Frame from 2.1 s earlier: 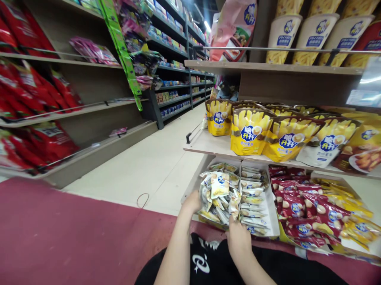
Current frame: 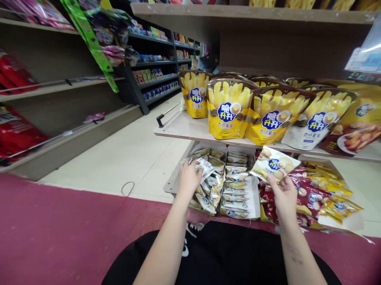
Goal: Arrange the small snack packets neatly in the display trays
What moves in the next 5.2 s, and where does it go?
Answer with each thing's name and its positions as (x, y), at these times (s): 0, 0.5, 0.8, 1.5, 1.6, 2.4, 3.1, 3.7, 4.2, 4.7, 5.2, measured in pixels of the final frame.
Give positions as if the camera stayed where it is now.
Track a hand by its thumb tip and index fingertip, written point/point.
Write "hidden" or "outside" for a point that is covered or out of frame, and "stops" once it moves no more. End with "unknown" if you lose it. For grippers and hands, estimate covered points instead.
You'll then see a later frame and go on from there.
small white and yellow snack packet: (274, 165) (268, 168) (267, 167) (264, 169) (258, 172) (252, 184) (269, 169) (269, 170) (266, 170) stops
small white and yellow snack packet: hidden hidden hidden (206, 162) (213, 161) (242, 177) (263, 166) (263, 167) (260, 167) stops
small white and yellow snack packet: hidden hidden hidden hidden hidden hidden hidden hidden (192, 165) (202, 166) (206, 175)
left hand: (202, 169)/(201, 164) (218, 183)/(223, 183) (204, 178)/(205, 179) (201, 163)/(197, 162) (207, 165)/(201, 163) (239, 185)/(240, 181) (198, 187)/(202, 184) (211, 178)/(214, 179) (201, 183)/(203, 184) (191, 160)/(191, 160) (194, 174)/(199, 165)
right hand: (269, 177)/(273, 170) (266, 177)/(268, 171) (265, 177)/(268, 170) (260, 179)/(262, 173) (256, 182)/(256, 176) (253, 196)/(254, 184) (270, 178)/(271, 173) (268, 179)/(270, 173) (266, 179)/(268, 173) stops

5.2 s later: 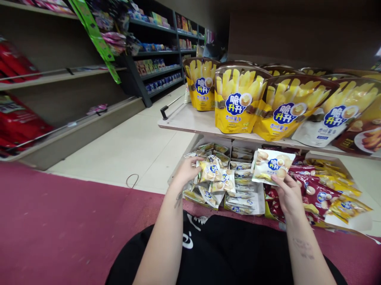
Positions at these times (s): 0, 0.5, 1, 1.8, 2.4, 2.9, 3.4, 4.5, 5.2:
small white and yellow snack packet: (273, 167) (263, 169) (264, 171) (251, 181) (251, 183) (253, 176) (269, 173) (257, 171) (253, 173)
small white and yellow snack packet: (267, 164) (265, 167) (262, 169) (253, 178) (253, 179) (254, 174) (266, 176) (255, 173) hidden
small white and yellow snack packet: (211, 170) (207, 165) (220, 167) (227, 182) (225, 179) (221, 161) (223, 156) (243, 172) (245, 178)
small white and yellow snack packet: (224, 181) (224, 181) (224, 181) (225, 196) (225, 192) (224, 172) (220, 161) (243, 178) (243, 184)
left hand: (199, 169)/(203, 160) (204, 173)/(200, 175) (209, 167)/(209, 167) (224, 190)/(222, 183) (225, 182)/(219, 180) (219, 165)/(215, 164) (215, 156)/(213, 156) (242, 176)/(239, 179) (213, 167)/(215, 167)
right hand: (273, 175)/(275, 169) (266, 178)/(268, 172) (266, 177)/(270, 174) (256, 194)/(257, 174) (251, 194)/(253, 175) (259, 187)/(258, 172) (274, 178)/(286, 171) (252, 183)/(250, 168) (245, 185)/(250, 169)

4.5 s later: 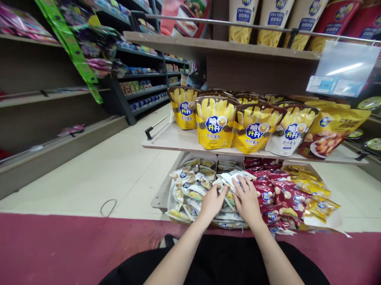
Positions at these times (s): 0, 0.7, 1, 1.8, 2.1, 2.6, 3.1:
small white snack packet: (198, 190) (201, 184) (222, 181) (245, 174) stops
handful of small white snack packets: hidden hidden hidden hidden hidden (201, 188) (227, 194)
left hand: (226, 187)/(224, 192) (198, 182)/(201, 181) (210, 182)/(216, 176) (201, 208)/(206, 188) (202, 218)/(207, 189) (198, 188)/(204, 181) (221, 191)/(223, 186)
right hand: (236, 193)/(232, 179) (229, 196)/(233, 180) (230, 199)/(237, 179) (249, 186)/(255, 174) (240, 190)/(248, 176) (250, 188)/(255, 175) (229, 203)/(238, 181)

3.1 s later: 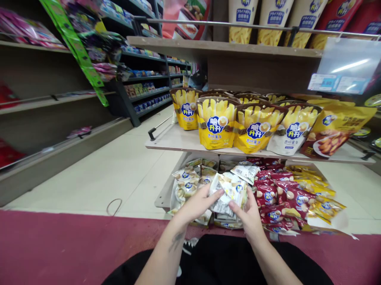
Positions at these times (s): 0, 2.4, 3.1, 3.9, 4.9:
handful of small white snack packets: (229, 194) (342, 200) (325, 217) stops
bunch of white and yellow snack packets: (186, 184) (181, 173) (202, 179) (240, 190) (349, 188)
left hand: (223, 191)/(224, 186) (184, 170)/(184, 168) unknown
right hand: (231, 203)/(240, 181) (323, 197)/(351, 208) (240, 205)/(251, 179) (247, 201)/(244, 187) (326, 189)/(357, 190)

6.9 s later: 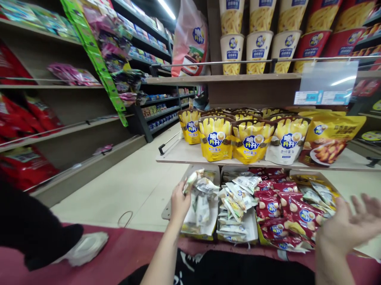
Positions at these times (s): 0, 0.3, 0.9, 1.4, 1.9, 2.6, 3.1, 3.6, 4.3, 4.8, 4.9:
bunch of small white snack packets: (200, 184) (207, 191) (233, 210) (255, 189) (264, 183) (254, 188) (253, 196) (253, 198) (256, 201) (258, 204) (258, 204)
small white and yellow snack packet: hidden hidden hidden hidden hidden hidden hidden hidden (210, 179) (198, 179) (210, 182)
left hand: (190, 186)/(190, 185) (198, 186)/(198, 184) (225, 214)/(229, 216) (238, 196)/(244, 200) (247, 192)/(261, 193) (225, 179)/(227, 171) (209, 194)/(205, 194) unknown
right hand: (327, 196)/(361, 193) (233, 210)/(223, 207) (253, 205)/(246, 198) (281, 193)/(283, 193) (280, 190)/(293, 180) (261, 193)/(265, 179) (253, 196)/(269, 179) (253, 196)/(269, 178) (255, 196)/(268, 178) (252, 206)/(254, 191) (240, 213)/(238, 199)

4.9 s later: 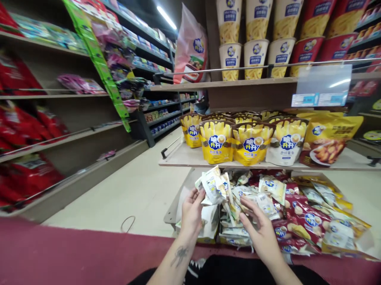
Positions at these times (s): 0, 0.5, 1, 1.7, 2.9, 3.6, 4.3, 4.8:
small white and yellow snack packet: (212, 184) (225, 194) (231, 208) (226, 203) (228, 201) (231, 202) (194, 190) (217, 208)
small white and yellow snack packet: hidden hidden (239, 220) (269, 215) (239, 227) (240, 233) (229, 233) (226, 228)
left hand: (206, 190)/(204, 187) (221, 199)/(216, 196) (223, 203)/(222, 198) (214, 195)/(220, 191) (219, 195)/(220, 196) (220, 195)/(218, 204) (185, 182)/(183, 180) (214, 210)/(216, 212)
right hand: (243, 215)/(240, 201) (244, 211)/(241, 217) (258, 217)/(253, 200) (271, 203)/(259, 199) (235, 234)/(236, 220) (235, 237)/(237, 225) (231, 226)/(227, 219) (226, 226)/(227, 214)

